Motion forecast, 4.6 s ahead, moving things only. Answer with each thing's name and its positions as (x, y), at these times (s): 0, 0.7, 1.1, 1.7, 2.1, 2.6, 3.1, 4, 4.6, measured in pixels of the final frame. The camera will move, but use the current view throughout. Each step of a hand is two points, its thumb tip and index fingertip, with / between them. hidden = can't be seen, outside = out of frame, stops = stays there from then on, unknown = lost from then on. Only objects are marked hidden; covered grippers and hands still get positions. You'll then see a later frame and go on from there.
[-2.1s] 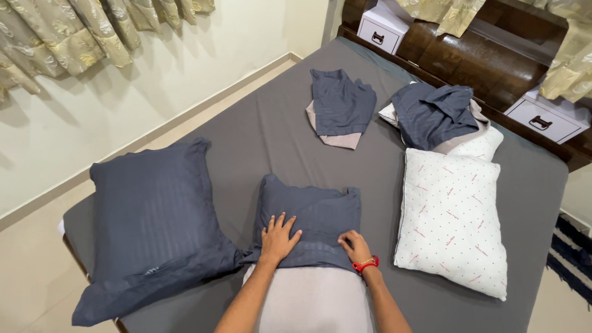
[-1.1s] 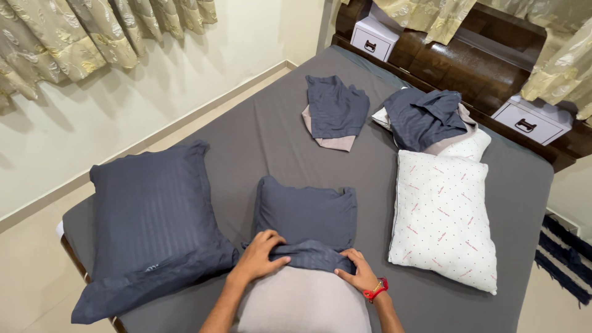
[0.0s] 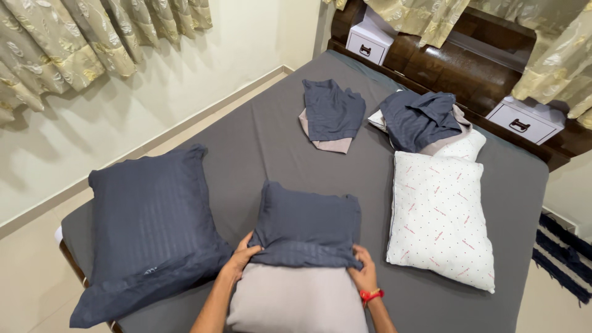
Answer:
navy pillowcase with logo: (308, 227) (303, 211) (302, 212) (311, 214) (309, 216) (312, 213) (304, 233) (299, 232) (300, 238)
light beige pillow: (299, 287) (304, 271) (301, 274) (300, 276) (284, 266) (304, 272) (301, 297) (288, 296) (294, 307)
left hand: (262, 248)/(257, 230) (276, 239)/(273, 215) (327, 264)/(323, 257) (341, 302)/(338, 252) (322, 258)/(327, 229) (293, 245)/(285, 220) (272, 281)/(264, 265) (249, 260)/(244, 271) (265, 243)/(263, 239)
right hand: (348, 264)/(355, 261) (354, 260)/(350, 247) (356, 260)/(352, 245) (363, 267)/(359, 259) (353, 280)/(353, 270) (339, 250)/(341, 245) (341, 261)/(348, 255) (270, 235)/(276, 218) (281, 238)/(282, 237)

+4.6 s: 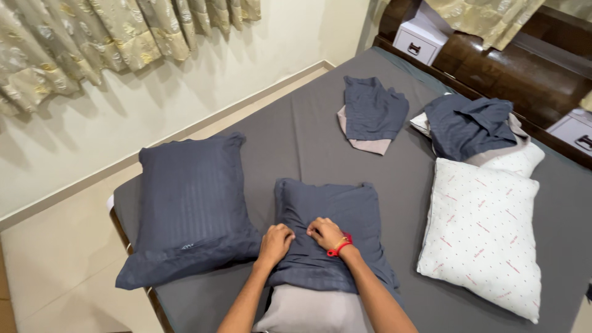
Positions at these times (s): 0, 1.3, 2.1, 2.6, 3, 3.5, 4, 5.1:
navy pillowcase with logo: (328, 236) (331, 240) (334, 244) (333, 241) (330, 239) (314, 210) (332, 171) (329, 201)
light beige pillow: (317, 303) (334, 310) (332, 315) (330, 311) (333, 306) (320, 271) (312, 243) (332, 263)
left hand: (294, 237)/(292, 232) (324, 254)/(322, 245) (301, 244)/(296, 244) (294, 251)/(291, 250) (326, 250)/(322, 232) (328, 230)/(323, 212) (296, 196)/(300, 190) (314, 233)/(312, 223)
right hand: (309, 233)/(310, 232) (362, 251)/(364, 251) (380, 261)/(382, 268) (370, 269)/(373, 270) (371, 264)/(386, 259) (367, 242)/(348, 214) (353, 242)/(361, 226) (335, 240)/(340, 221)

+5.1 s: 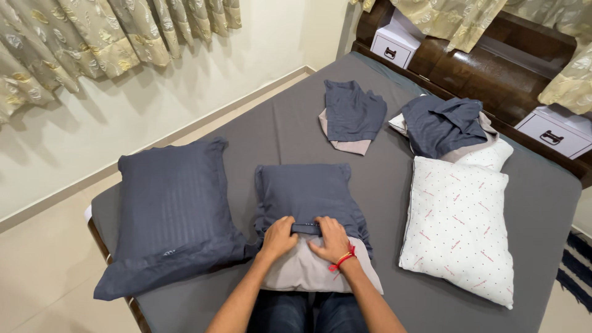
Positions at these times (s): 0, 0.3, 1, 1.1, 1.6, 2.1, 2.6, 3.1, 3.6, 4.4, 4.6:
navy pillowcase with logo: (307, 201) (303, 202) (306, 208) (305, 209) (311, 205) (311, 216) (304, 224) (304, 212) (299, 198) (305, 202) (307, 212)
light beige pillow: (313, 262) (312, 259) (311, 260) (311, 262) (311, 255) (309, 279) (288, 293) (285, 267) (292, 256) (312, 239) (300, 257)
left hand: (294, 233)/(292, 223) (274, 236)/(278, 229) (252, 253)/(250, 240) (254, 246)/(247, 224) (322, 242)/(326, 217) (309, 266)/(308, 241) (289, 270)/(286, 259) (281, 239)/(272, 204) (266, 256)/(264, 243) (278, 229)/(270, 216) (271, 244)/(263, 228)
right hand: (314, 239)/(318, 220) (359, 240)/(361, 224) (366, 252)/(368, 231) (367, 253)/(370, 239) (369, 283)/(374, 265) (356, 265)/(351, 262) (343, 257)/(342, 252) (346, 225)/(358, 211) (317, 244)/(316, 240) (316, 283)/(325, 287) (313, 287)/(324, 286)

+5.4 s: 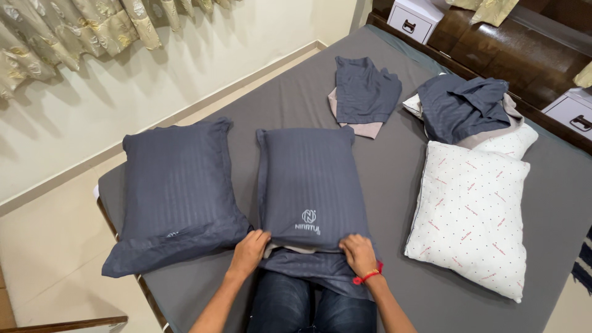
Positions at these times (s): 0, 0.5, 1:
left hand: (265, 240)/(267, 235) (254, 268)/(246, 249) (249, 223)/(233, 213)
right hand: (342, 247)/(342, 245) (376, 278)/(381, 269) (378, 234)/(389, 220)

